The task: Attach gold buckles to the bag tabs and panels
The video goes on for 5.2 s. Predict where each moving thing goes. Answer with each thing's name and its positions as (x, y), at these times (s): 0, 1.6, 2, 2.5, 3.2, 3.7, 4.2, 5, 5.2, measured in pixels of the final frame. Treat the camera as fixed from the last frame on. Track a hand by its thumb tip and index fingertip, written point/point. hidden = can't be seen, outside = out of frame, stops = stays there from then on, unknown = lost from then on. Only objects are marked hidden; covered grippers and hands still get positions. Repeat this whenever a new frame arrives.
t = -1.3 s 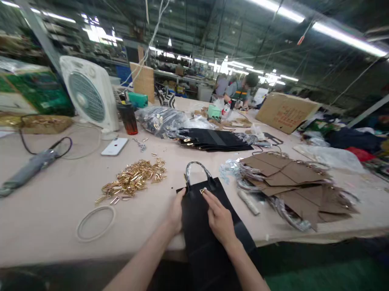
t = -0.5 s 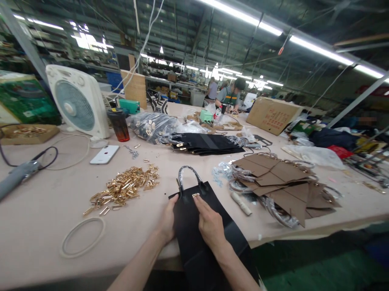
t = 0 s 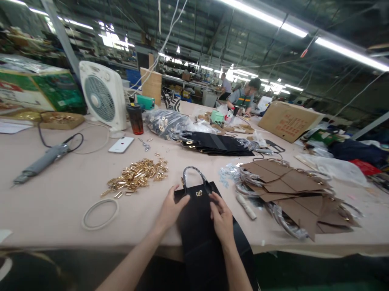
black bag panel with handle and tan lining: (207, 234) hidden (205, 228) (205, 225) (205, 225) (205, 225) (205, 224) (199, 222) (203, 223)
small gold buckle: hidden (146, 176) (187, 180) (188, 199) (188, 196) (187, 194) (185, 195) hidden hidden
right hand: (212, 202)/(212, 192) (149, 178)/(146, 179) (186, 183)/(188, 180) (192, 202)/(189, 201) (191, 199)/(190, 194) (188, 198)/(189, 193) (186, 197)/(188, 194) (184, 177)/(184, 175) (166, 176)/(161, 175)

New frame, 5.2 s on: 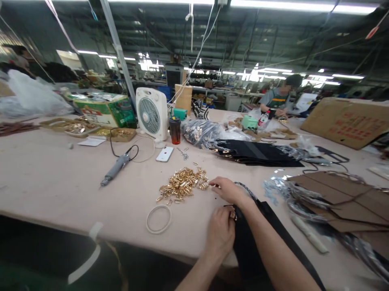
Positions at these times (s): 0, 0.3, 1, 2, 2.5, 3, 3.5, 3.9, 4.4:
black bag panel with handle and tan lining: (264, 247) (271, 245) (270, 261) (264, 258) (268, 257) (264, 256) stops
small gold buckle: hidden (205, 185) hidden (284, 228) (278, 217) (274, 208) (279, 206) (277, 208) (273, 207)
left hand: (230, 220)/(236, 212) (229, 220)/(235, 212) (238, 214)/(237, 214) (262, 204)/(263, 205) (296, 195)/(289, 205) (263, 201)/(256, 203) (271, 203)/(266, 208) (270, 203)/(261, 207) (269, 204)/(263, 208)
right hand: (213, 187)/(208, 186) (209, 190)/(207, 189) (260, 200)/(250, 196) (288, 227)/(281, 224) (272, 212)/(267, 208) (278, 209)/(273, 206) (283, 211)/(279, 207) (280, 211)/(277, 208) (277, 210)/(272, 207)

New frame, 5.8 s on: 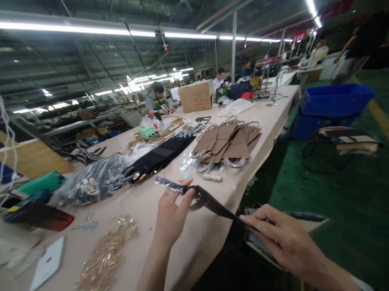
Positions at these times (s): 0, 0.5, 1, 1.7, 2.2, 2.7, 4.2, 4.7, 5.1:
black bag panel with handle and tan lining: (225, 213) (227, 242) (223, 238) (215, 235) (212, 236) (210, 231) stops
small silver backing plate: hidden hidden hidden hidden hidden hidden (186, 172) (193, 190) (193, 191)
left hand: (190, 188)/(190, 181) (191, 233)/(185, 208) unknown
right hand: (257, 228)/(239, 216) (233, 288)/(216, 262) (210, 182)/(206, 190) (195, 188)/(194, 187) (197, 190)/(195, 187) (198, 189)/(195, 188) (188, 175)/(187, 175) (192, 191)/(195, 190) (193, 192)/(195, 191)

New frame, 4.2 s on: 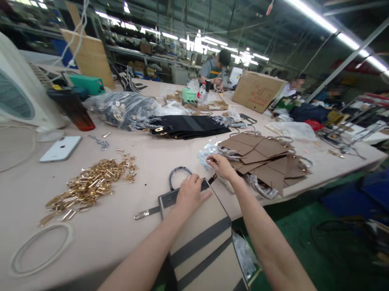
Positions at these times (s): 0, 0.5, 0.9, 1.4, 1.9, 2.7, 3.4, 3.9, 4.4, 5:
black bag panel with handle and tan lining: (199, 236) (199, 236) (199, 236) (198, 236) (196, 230) (199, 235) (197, 238) (197, 229) (191, 236) (190, 233)
small silver backing plate: (208, 159) (207, 183) (206, 183) (205, 184) (211, 172) (205, 177) (200, 182) stops
small silver backing plate: hidden hidden hidden hidden hidden hidden hidden hidden (182, 190) (174, 193)
left hand: (209, 193)/(204, 183) (210, 192)/(202, 184) (210, 192)/(202, 184) (209, 191)/(202, 184) (208, 193)/(202, 184) (202, 201)/(201, 184) (190, 201)/(188, 189) (187, 195)/(185, 183) (171, 206)/(166, 194) (166, 200)/(165, 200)
right hand: (209, 164)/(207, 163) (205, 184)/(206, 184) (205, 184)/(205, 184) (204, 186)/(203, 183) (209, 173)/(208, 171) unknown

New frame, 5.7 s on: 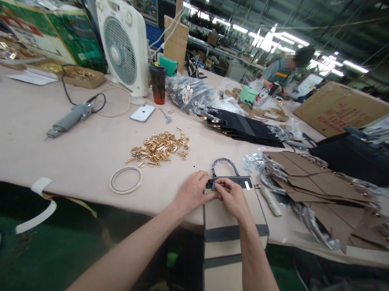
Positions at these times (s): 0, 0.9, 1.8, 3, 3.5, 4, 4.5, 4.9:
black bag panel with handle and tan lining: (234, 230) (235, 230) (232, 230) (236, 225) (236, 227) (235, 224) stops
silver clasp backing plate: hidden hidden hidden hidden (264, 186) (235, 179) (230, 181) (229, 182)
left hand: (217, 195)/(214, 181) (214, 191)/(216, 182) (239, 194)/(239, 181) (237, 192)/(237, 178) (238, 196)/(234, 180) (238, 194)/(232, 179) stops
right hand: (215, 184)/(214, 185) (218, 186)/(217, 184) (248, 201)/(248, 194) (270, 179)/(272, 184) (266, 187)/(265, 187) (239, 179)/(233, 178) (234, 180)/(230, 181) (233, 181)/(229, 182)

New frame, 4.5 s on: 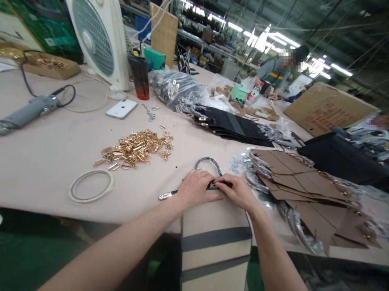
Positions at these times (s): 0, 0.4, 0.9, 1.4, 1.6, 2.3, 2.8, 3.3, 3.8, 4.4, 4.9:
tape-wrapped hand tool: (257, 204) (257, 204) (257, 204) (257, 204) (257, 204) (260, 199) (268, 195) (253, 192) (246, 193) (248, 189) (236, 184)
left hand: (221, 198)/(215, 183) (222, 197)/(214, 184) (220, 196)/(216, 182) (219, 194)/(215, 183) (220, 195)/(213, 184) (221, 197)/(220, 180) (235, 202)/(230, 187) stops
right hand: (217, 184)/(213, 185) (216, 184)/(212, 186) (220, 192)/(212, 190) (217, 187)/(211, 186) (216, 186)/(212, 186) (257, 198)/(259, 193) (281, 195)/(274, 187) (276, 185)/(265, 191) (270, 186)/(257, 193) (266, 176)/(254, 184) (249, 164)/(241, 174)

